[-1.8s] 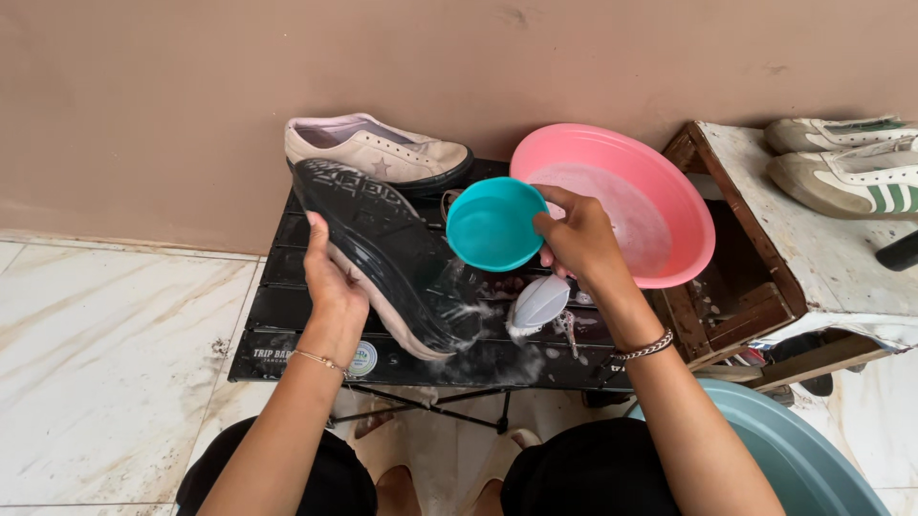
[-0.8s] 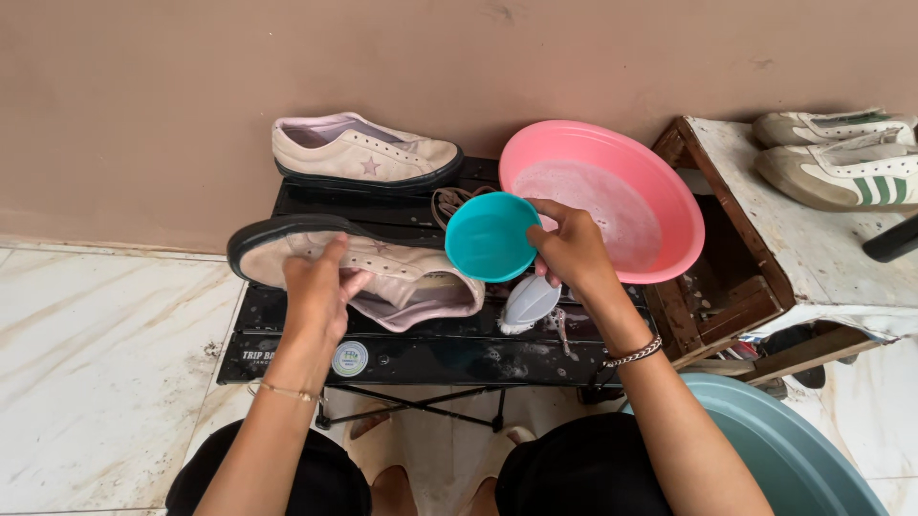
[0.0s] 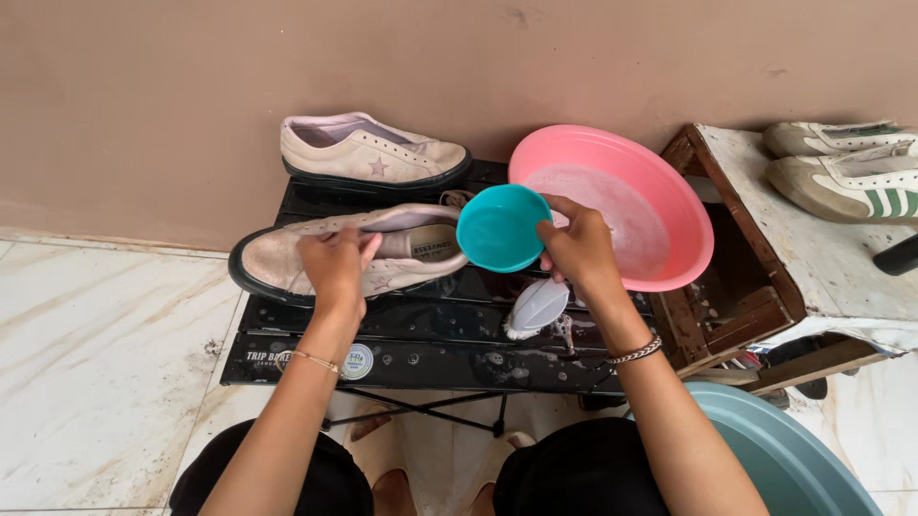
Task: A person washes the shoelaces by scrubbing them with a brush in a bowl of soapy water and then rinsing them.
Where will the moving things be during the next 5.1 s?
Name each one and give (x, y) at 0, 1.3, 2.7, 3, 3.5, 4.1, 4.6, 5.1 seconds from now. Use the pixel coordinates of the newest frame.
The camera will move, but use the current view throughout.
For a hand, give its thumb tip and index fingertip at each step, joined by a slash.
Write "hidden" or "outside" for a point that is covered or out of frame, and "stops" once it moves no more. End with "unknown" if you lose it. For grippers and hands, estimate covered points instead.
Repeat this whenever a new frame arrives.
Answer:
beige star sneaker with black sole: (356, 254) (369, 298) (377, 303) (375, 297) (385, 285) (386, 257) (406, 280) (433, 300)
small teal bowl: (503, 228) (488, 231) (585, 343) stops
left hand: (350, 221)/(333, 233) (440, 291)/(425, 294) (344, 225)/(347, 223) (271, 224)/(250, 219) (340, 230)/(280, 262) (446, 273)/(320, 223) (447, 266)/(331, 240) (395, 236)/(405, 271)
right hand: (545, 230)/(536, 201) (525, 232)/(518, 191) (420, 347)/(424, 304) (409, 308)/(404, 296) (428, 279)/(423, 257) (443, 287)/(436, 274) (462, 282)/(445, 285) (441, 287)/(435, 264)

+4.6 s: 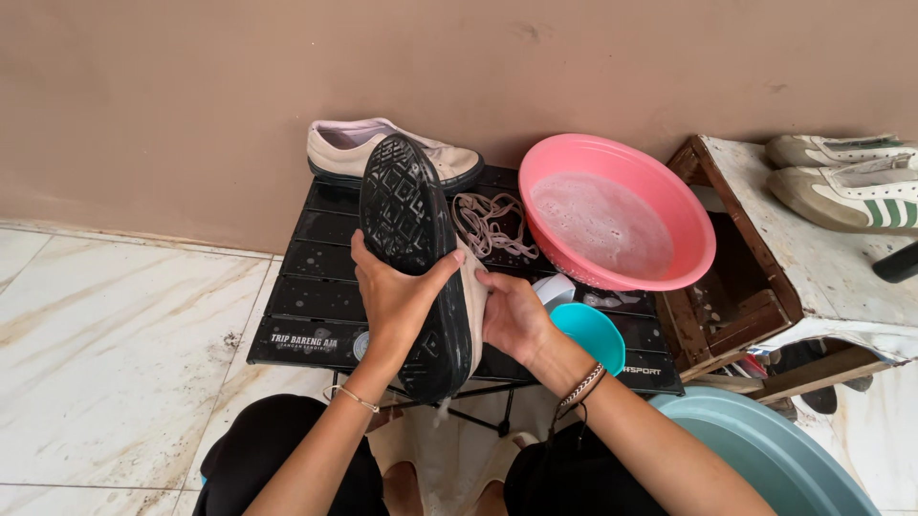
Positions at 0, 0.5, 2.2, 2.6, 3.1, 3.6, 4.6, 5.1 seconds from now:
beige star sneaker with black sole: (422, 267) (447, 283) (356, 224) (361, 231) (345, 228) (341, 196) stops
bunch of pale pink shoelaces: (491, 226) (491, 226) (491, 226) (491, 226) (491, 226) (491, 226) (478, 220) (476, 245)
left hand: (460, 251)/(355, 228) (415, 222)/(421, 259) unknown
right hand: (473, 271)/(457, 275) (455, 270)/(449, 251) (345, 268)/(330, 255) (357, 265)/(366, 246) (376, 281)/(372, 275) (406, 211)/(413, 208) (462, 237)/(481, 190) (477, 264)/(464, 247)

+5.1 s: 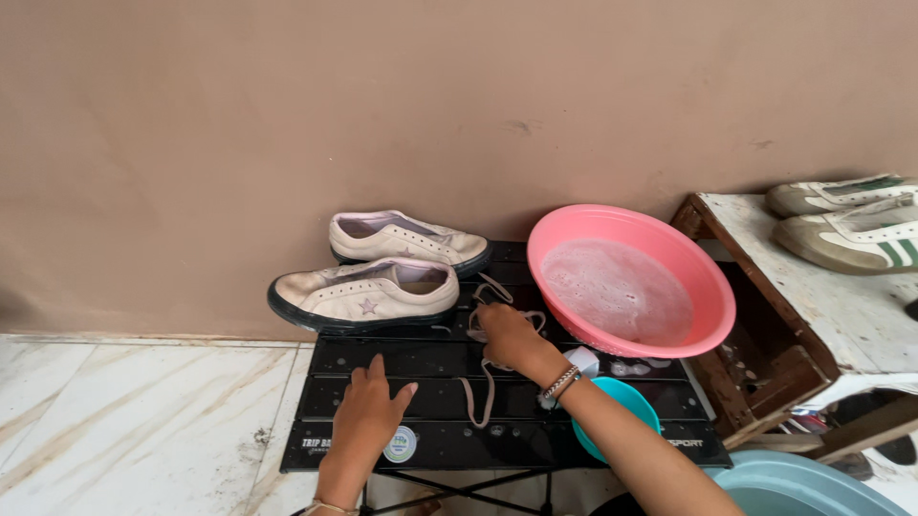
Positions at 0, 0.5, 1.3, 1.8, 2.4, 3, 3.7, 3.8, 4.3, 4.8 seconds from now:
small teal bowl: (617, 417) (617, 417) (619, 422) (666, 441) (537, 474) (618, 449) (540, 372) (555, 368) (643, 414) (635, 411)
bunch of pale pink shoelaces: (495, 327) (486, 369) (491, 385) (400, 437) outside (329, 424) (478, 404) (479, 407) (472, 391) (464, 393)
left hand: (417, 387)/(378, 355) (467, 383)/(462, 372) (492, 398)/(454, 330) (392, 429)/(387, 419) (229, 504)/(201, 494) (346, 454)/(304, 412) (483, 387)/(475, 368) (481, 376)/(479, 371) (456, 356)/(452, 340) (426, 345)/(427, 365)
right hand: (498, 347)/(484, 331) (513, 365)/(504, 349) (635, 421)/(640, 394) (695, 448)/(676, 414) (567, 496)/(537, 452) (651, 463)/(638, 449) (575, 383)/(566, 372) (590, 380)/(585, 373) (678, 432)/(665, 415) (555, 393)/(547, 382)

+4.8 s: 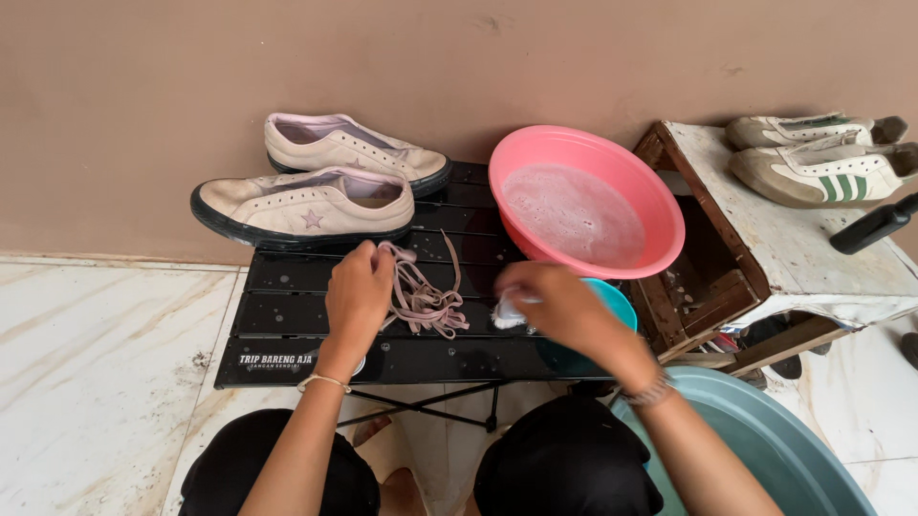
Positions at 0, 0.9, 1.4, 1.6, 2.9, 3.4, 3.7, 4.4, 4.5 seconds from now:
bunch of pale pink shoelaces: (422, 298) (446, 278) (422, 295) (430, 291) (422, 293) (425, 291) (414, 294) (411, 292) (420, 292)
left hand: (381, 250)/(382, 272) (427, 235)/(424, 246) (330, 197)/(351, 202) (310, 199)/(331, 200) (346, 212)/(363, 230) (394, 215)/(411, 219) (375, 214)/(390, 226) (354, 209)/(366, 219) (333, 214)/(341, 228)
right hand: (516, 299)/(509, 290) (501, 214)/(499, 211) (450, 289)/(444, 292) (495, 216)/(496, 212) (517, 210)/(505, 206) (458, 276)/(452, 264) (428, 285)/(431, 282) (429, 289)/(421, 286) (454, 250)/(447, 251)

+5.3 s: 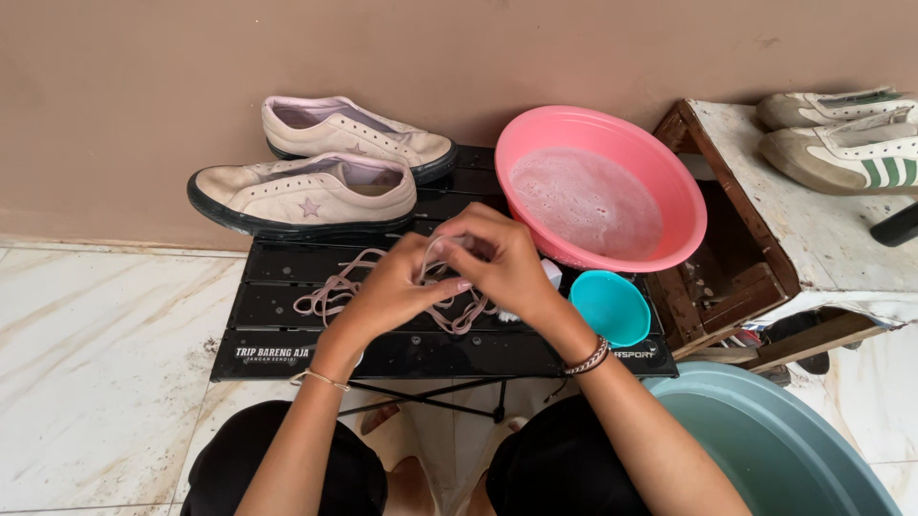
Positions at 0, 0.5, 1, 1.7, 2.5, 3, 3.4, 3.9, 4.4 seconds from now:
bunch of pale pink shoelaces: (416, 290) (438, 288) (431, 291) (405, 300) (402, 305) (394, 308) (415, 306) (392, 297) (410, 292)
left hand: (462, 279)/(456, 259) (410, 236)/(412, 238) (374, 231)/(354, 253) (385, 281)/(388, 263) (371, 240)/(386, 245) (362, 232)/(385, 238) (405, 245)/(422, 251) (290, 206)/(322, 218) (407, 260)/(404, 255)
right hand: (440, 245)/(436, 241) (490, 238)/(484, 247) (494, 240)/(488, 245) (433, 290)/(425, 287) (405, 240)/(397, 233) (400, 281)/(406, 277) (423, 240)/(419, 233) (474, 319)/(470, 306) (468, 230)/(461, 223)

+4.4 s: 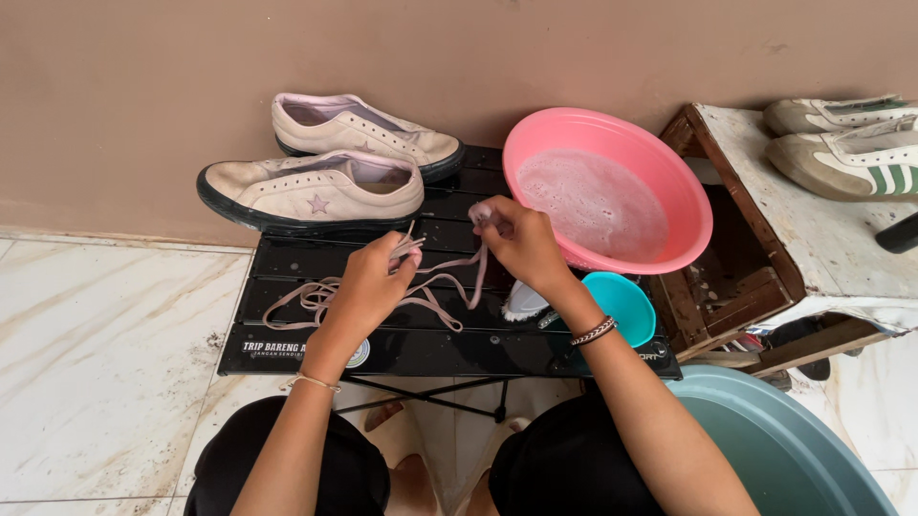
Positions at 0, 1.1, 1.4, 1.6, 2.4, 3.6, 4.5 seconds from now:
bunch of pale pink shoelaces: (419, 287) (423, 283) (420, 289) (417, 287) (429, 274) (473, 223) (499, 194)
left hand: (417, 256)/(414, 250) (406, 228)/(424, 238) (419, 230)/(440, 225) (413, 222)/(432, 237) (442, 248)/(450, 272) (375, 236)/(387, 242) (400, 234)/(402, 238)
right hand: (478, 227)/(471, 220) (447, 244)/(442, 242) (432, 252)/(428, 247) (429, 248)/(432, 241) (447, 213)/(415, 219) (686, 156)/(665, 166) (604, 167)/(595, 169)

